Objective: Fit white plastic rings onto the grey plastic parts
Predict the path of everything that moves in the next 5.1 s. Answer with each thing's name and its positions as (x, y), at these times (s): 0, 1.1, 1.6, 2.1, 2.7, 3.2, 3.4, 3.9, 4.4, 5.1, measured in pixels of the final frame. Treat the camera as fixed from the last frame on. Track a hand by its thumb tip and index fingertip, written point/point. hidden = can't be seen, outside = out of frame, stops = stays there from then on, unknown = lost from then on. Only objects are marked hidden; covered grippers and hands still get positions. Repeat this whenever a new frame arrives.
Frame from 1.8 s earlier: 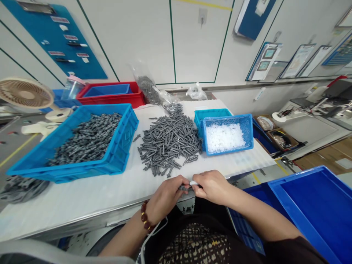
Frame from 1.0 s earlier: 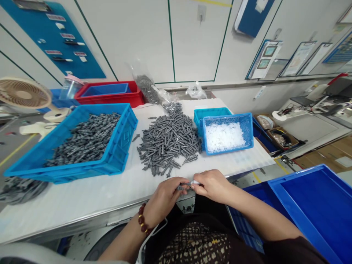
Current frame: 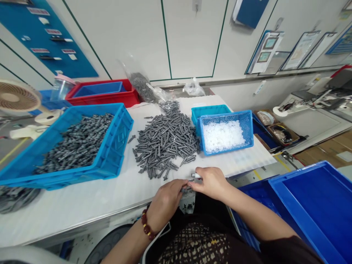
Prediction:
white pen-shaped tool with metal tip: (196, 176) (199, 171) (199, 174) (193, 185) (193, 185) (194, 186) (195, 186) (203, 171) (206, 169) (192, 184)
handful of grey plastic parts: (185, 188) hidden (170, 173) (178, 193) (175, 193) (175, 194) (174, 194) (169, 168) (188, 158) (175, 188)
left hand: (178, 188)/(188, 183) (183, 161)/(183, 160) (176, 171)/(176, 172) (182, 190)/(186, 188) (182, 189)/(186, 185) (182, 191)/(186, 187) (182, 192)/(186, 188) (182, 169)/(174, 169) (188, 161)/(190, 160) (185, 188)/(185, 188)
right hand: (189, 183)/(198, 178) (200, 174)/(199, 177) (198, 176)/(201, 180) (193, 189)/(196, 187) (193, 189)/(196, 188) (192, 190)/(197, 188) (189, 190)/(197, 188) (201, 174)/(202, 174) (206, 171)/(207, 176) (195, 188)/(197, 187)

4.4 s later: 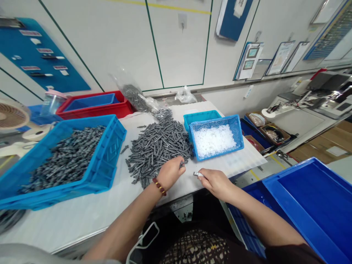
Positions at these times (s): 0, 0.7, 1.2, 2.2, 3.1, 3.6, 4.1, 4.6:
white pen-shaped tool with metal tip: (199, 175) (186, 191) (187, 192) (192, 188) (196, 178) (187, 189) (189, 194) (187, 195)
handful of grey plastic parts: (181, 164) (168, 196) (167, 199) (167, 198) (165, 173) (169, 196) (171, 201) (168, 202)
left hand: (181, 167)/(184, 166) (178, 195)/(178, 195) (176, 195)/(180, 191) (176, 194)/(178, 191) (173, 171)/(175, 170) (175, 194)/(176, 193) (177, 200)/(182, 198) (176, 198)/(180, 197)
right hand: (199, 176)/(201, 181) (188, 194)/(190, 193) (189, 195)/(189, 195) (187, 191)/(195, 190) (197, 181)/(199, 184) (190, 192)/(193, 192) (184, 198)/(193, 195) (190, 198)/(191, 199)

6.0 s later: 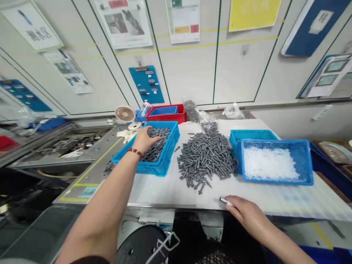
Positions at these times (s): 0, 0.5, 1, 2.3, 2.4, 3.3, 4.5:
white pen-shaped tool with metal tip: (227, 202) (221, 203) (218, 206) hidden hidden hidden (234, 206)
left hand: (159, 135)/(151, 127) (220, 197)/(214, 207) (204, 189)/(196, 201) (231, 175)/(235, 180) (231, 175)/(235, 179) (228, 207)/(233, 209) (217, 204)/(220, 207)
right hand: (227, 204)/(224, 203) (218, 205)/(218, 201) (232, 219)/(239, 223) (222, 173)/(219, 178) (222, 173)/(220, 179) (228, 211)/(221, 196) (233, 209)/(237, 216)

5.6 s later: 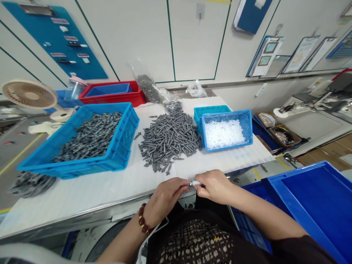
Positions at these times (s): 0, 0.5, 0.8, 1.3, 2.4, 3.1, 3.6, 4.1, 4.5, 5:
white pen-shaped tool with metal tip: (196, 183) (196, 183) (196, 183) (198, 175) (195, 181) (193, 184) (194, 184) (197, 175) (196, 173) (198, 175)
handful of grey plastic parts: (188, 184) (187, 185) (186, 185) (169, 165) (181, 185) (181, 186) (180, 187) (153, 175) (170, 164) (174, 182)
left hand: (187, 187)/(191, 185) (186, 186)/(190, 185) (185, 187)/(189, 185) (170, 168)/(175, 164) (182, 185)/(185, 186) (184, 187)/(188, 185) (184, 187)/(187, 185) (162, 174)/(163, 171) (170, 167)/(170, 170) (181, 178)/(185, 177)
right hand: (195, 186)/(199, 186) (195, 186)/(199, 187) (192, 186)/(200, 186) (197, 176)/(198, 177) (197, 184)/(200, 184) (193, 187)/(196, 188) (191, 187)/(198, 186) (196, 177)/(197, 179) (197, 175)/(197, 178) (199, 177)/(200, 181)

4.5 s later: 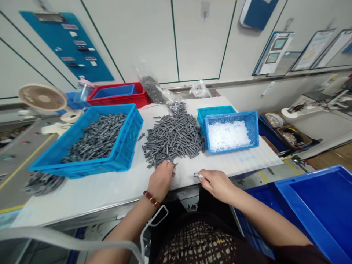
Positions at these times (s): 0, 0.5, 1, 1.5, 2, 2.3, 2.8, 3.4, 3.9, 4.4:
white pen-shaped tool with metal tip: (199, 176) (201, 179) (198, 186) (196, 187) (198, 186) (199, 176) (199, 176) (194, 185) (195, 187) (198, 187)
handful of grey plastic parts: (173, 166) (177, 186) (180, 192) (177, 193) (177, 194) (154, 177) (167, 173) (178, 189) (176, 193) (178, 195)
left hand: (173, 169)/(173, 172) (184, 182)/(188, 180) (187, 190)/(192, 187) (184, 189)/(191, 187) (187, 192)/(192, 188) (166, 174)/(164, 173) (173, 170)/(175, 169) (187, 187)/(189, 188) (186, 188)/(190, 187) (187, 190)/(192, 189)
right hand: (200, 178)/(200, 181) (202, 181)/(204, 184) (194, 188)/(201, 188) (198, 190)/(200, 191) (193, 189)/(201, 188) (200, 179)/(200, 181) (201, 179)/(200, 182) (197, 189)/(199, 190) (199, 189)/(197, 191) (194, 190)/(202, 191)

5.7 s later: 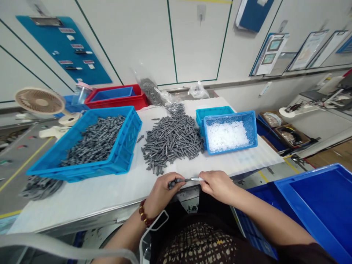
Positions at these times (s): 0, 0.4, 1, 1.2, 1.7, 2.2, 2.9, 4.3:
white pen-shaped tool with metal tip: (197, 179) (195, 184) (197, 187) (195, 188) (199, 188) (198, 180) (189, 180) (188, 189)
handful of grey plastic parts: (174, 183) (175, 186) (179, 190) (178, 191) (178, 194) (137, 167) hidden hidden
left hand: (183, 181)/(184, 182) (184, 185)/(184, 188) (187, 189)/(190, 188) (184, 190)/(189, 188) (185, 193)/(190, 190) (147, 161)/(149, 159) (158, 158)/(160, 156) (175, 184)/(172, 199)
right hand: (201, 182)/(201, 183) (199, 186)/(200, 187) (197, 189)/(200, 190) (199, 190)/(199, 193) (194, 192)/(202, 190) (198, 182)/(196, 182) (192, 182)/(186, 178) (192, 194)/(202, 190)

